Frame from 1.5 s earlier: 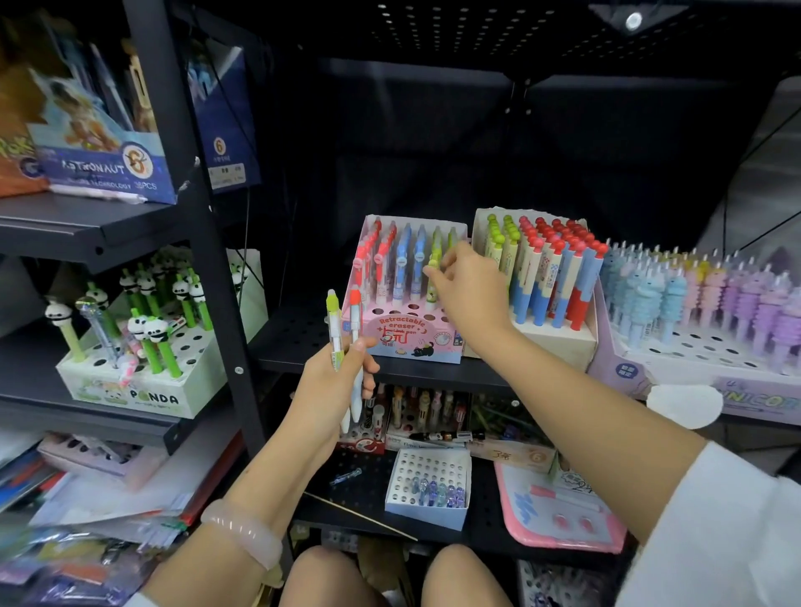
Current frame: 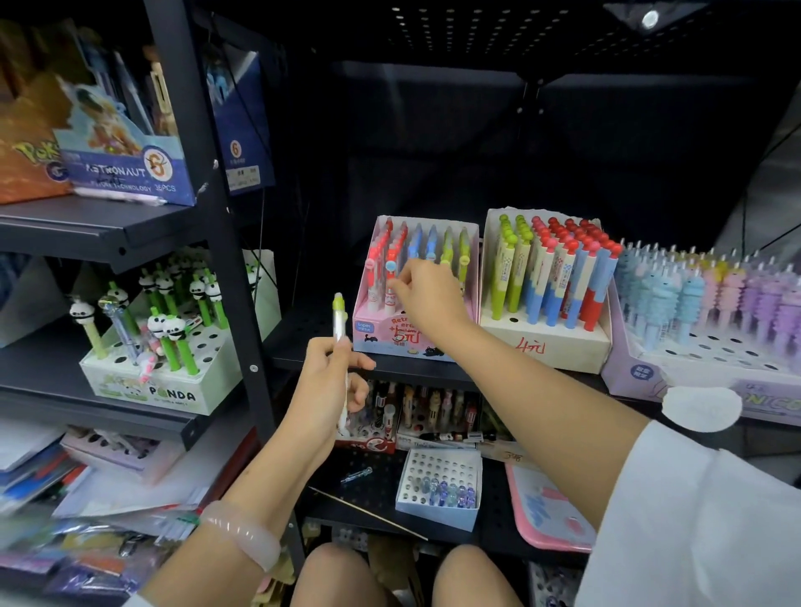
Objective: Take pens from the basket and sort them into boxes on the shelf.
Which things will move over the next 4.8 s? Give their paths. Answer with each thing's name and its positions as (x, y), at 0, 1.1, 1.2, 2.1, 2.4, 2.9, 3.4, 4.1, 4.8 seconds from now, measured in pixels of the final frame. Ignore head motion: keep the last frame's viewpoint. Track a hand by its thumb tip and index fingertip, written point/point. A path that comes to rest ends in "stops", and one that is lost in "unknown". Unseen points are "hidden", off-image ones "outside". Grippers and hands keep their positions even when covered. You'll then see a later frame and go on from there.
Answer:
green and white pen: (340, 359) (466, 278) stops
green and white pen: hidden hidden hidden outside outside outside outside outside (519, 419)
blue and white pen: hidden hidden hidden outside outside outside outside (681, 510) (444, 386)
left hand: (341, 337)/(352, 345) (397, 336)/(403, 316) (400, 341)/(404, 319) (755, 573)/(748, 542) outside/(764, 603) outside/(744, 605) (713, 606)/(741, 581) (713, 529)/(721, 563) (471, 392)/(483, 403)
right hand: (390, 275)/(399, 285) (474, 249)/(480, 238) (467, 252)/(470, 258) outside/(781, 603) outside outside outside (752, 466)/(699, 484) (513, 325)/(516, 330)

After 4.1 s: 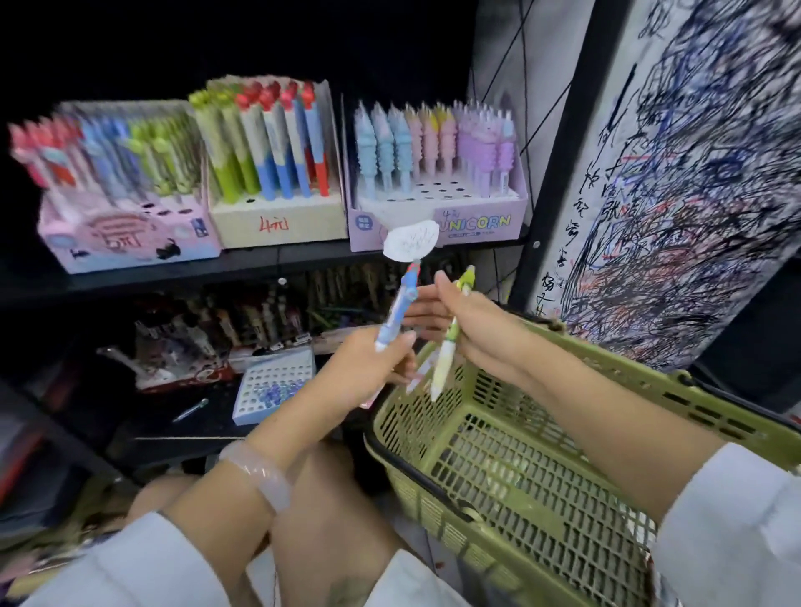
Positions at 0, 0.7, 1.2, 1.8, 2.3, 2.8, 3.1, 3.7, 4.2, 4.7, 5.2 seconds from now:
green and white pen: (451, 335) (185, 275) (142, 167) stops
red and white pen: hidden hidden (81, 266) (79, 250) (56, 134) (83, 149) (87, 170) stops
blue and white pen: (392, 325) (155, 277) (53, 271) (36, 255) (29, 274) (41, 266) (53, 247) (59, 182) (118, 148) (133, 167) (120, 163)
left hand: (414, 331)/(416, 353) (181, 275)/(196, 282) (77, 263)/(96, 269) (60, 236)/(104, 244) (42, 275)/(40, 291) (30, 277)/(45, 279) (37, 260)/(59, 261) (45, 217)/(63, 204) (66, 252)/(65, 225) (74, 251)/(73, 223) (287, 280)/(301, 266)
right hand: (432, 273)/(400, 300) (188, 190)/(191, 194) (118, 124)/(146, 131) (52, 179)/(39, 176) (36, 50)/(57, 62) (47, 89)/(78, 94) (48, 137)/(83, 145) (5, 116)/(23, 126) (58, 70)/(99, 71) (104, 113)/(117, 100) (243, 206)/(231, 208)

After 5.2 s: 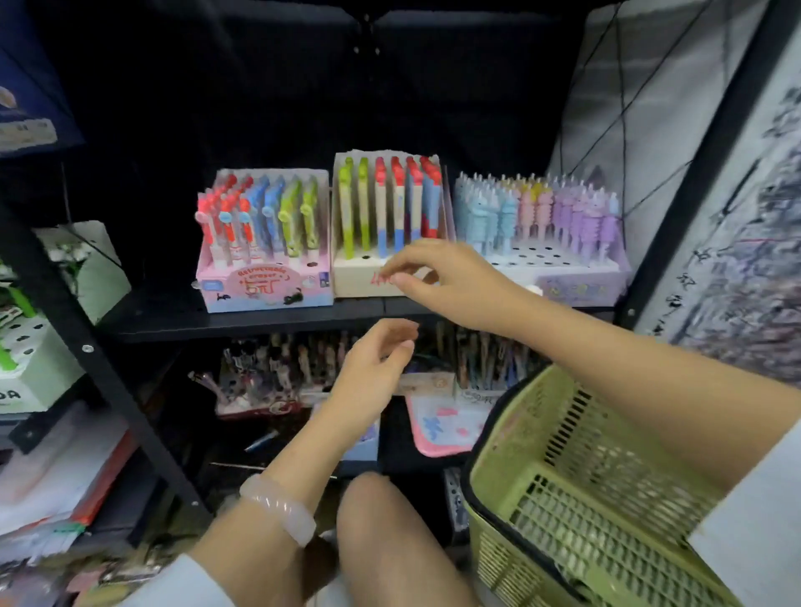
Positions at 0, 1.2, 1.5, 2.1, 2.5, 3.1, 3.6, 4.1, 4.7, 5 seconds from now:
pink and white pen: hidden outside (668, 557) (521, 314) (409, 282) (291, 193) (269, 212) (271, 231) stops
red and white pen: hidden hidden (675, 519) (479, 336) (351, 311) (236, 304) (223, 303) (235, 282) (311, 198) (309, 226)
left hand: (409, 337)/(424, 325) (661, 557)/(653, 552) (662, 537)/(651, 523) (500, 338)/(512, 341) (386, 315)/(386, 317) (240, 291)/(260, 299) (219, 299)/(243, 296) (231, 282)/(240, 275) (252, 286)/(255, 263) (258, 290)/(259, 268)
right hand: (390, 272)/(375, 272) outside (661, 531)/(657, 499) (522, 311)/(519, 282) (418, 240)/(410, 247) (298, 152)/(297, 157) (256, 179)/(262, 169) (255, 200)/(256, 185) (314, 153)/(315, 151) (309, 205)/(312, 205)

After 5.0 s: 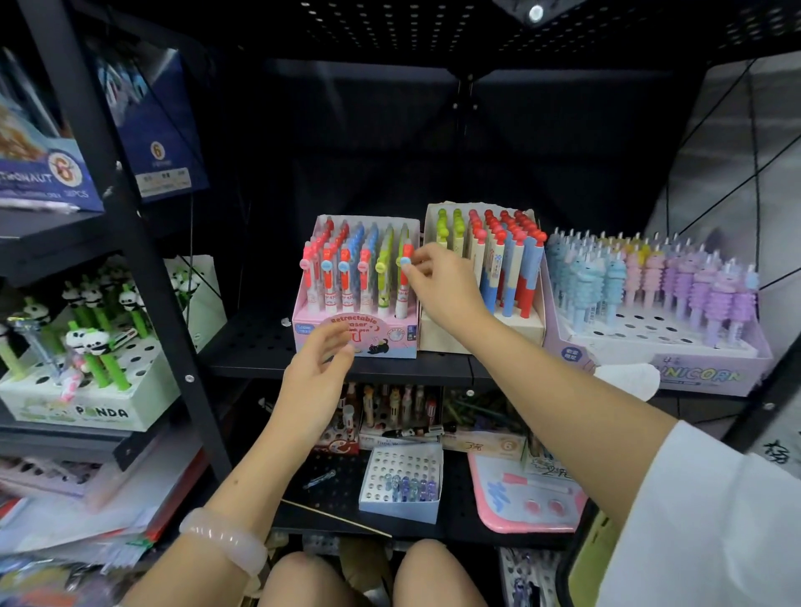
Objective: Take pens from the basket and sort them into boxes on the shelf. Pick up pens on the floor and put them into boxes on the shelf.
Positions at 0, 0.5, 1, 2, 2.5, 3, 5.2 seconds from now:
left hand: (351, 342)/(354, 319) (365, 347)/(370, 326) (363, 355)/(367, 330) (452, 293)/(469, 272) (462, 307)/(487, 291) (399, 395)/(431, 376) unknown
right hand: (406, 259)/(407, 257) (394, 256)/(406, 250) (403, 279)/(407, 256) (469, 296)/(461, 282) (506, 307)/(503, 297) (451, 392)/(461, 378) outside

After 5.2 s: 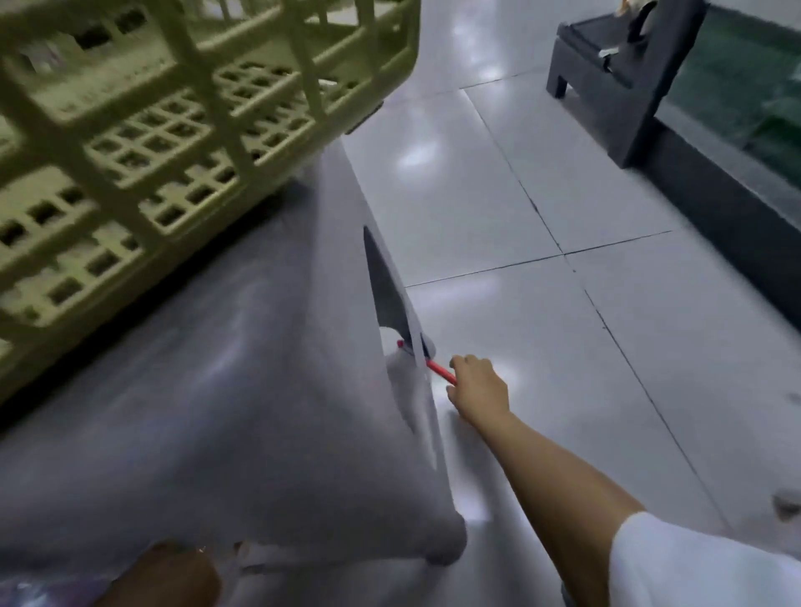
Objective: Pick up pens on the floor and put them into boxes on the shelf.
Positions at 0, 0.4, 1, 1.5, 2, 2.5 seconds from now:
red and blue ball-topped pen: (432, 365) (430, 362) (497, 492) hidden hidden hidden
right hand: (454, 376)/(454, 362) (472, 374)/(458, 366) (502, 549)/(503, 547) unknown

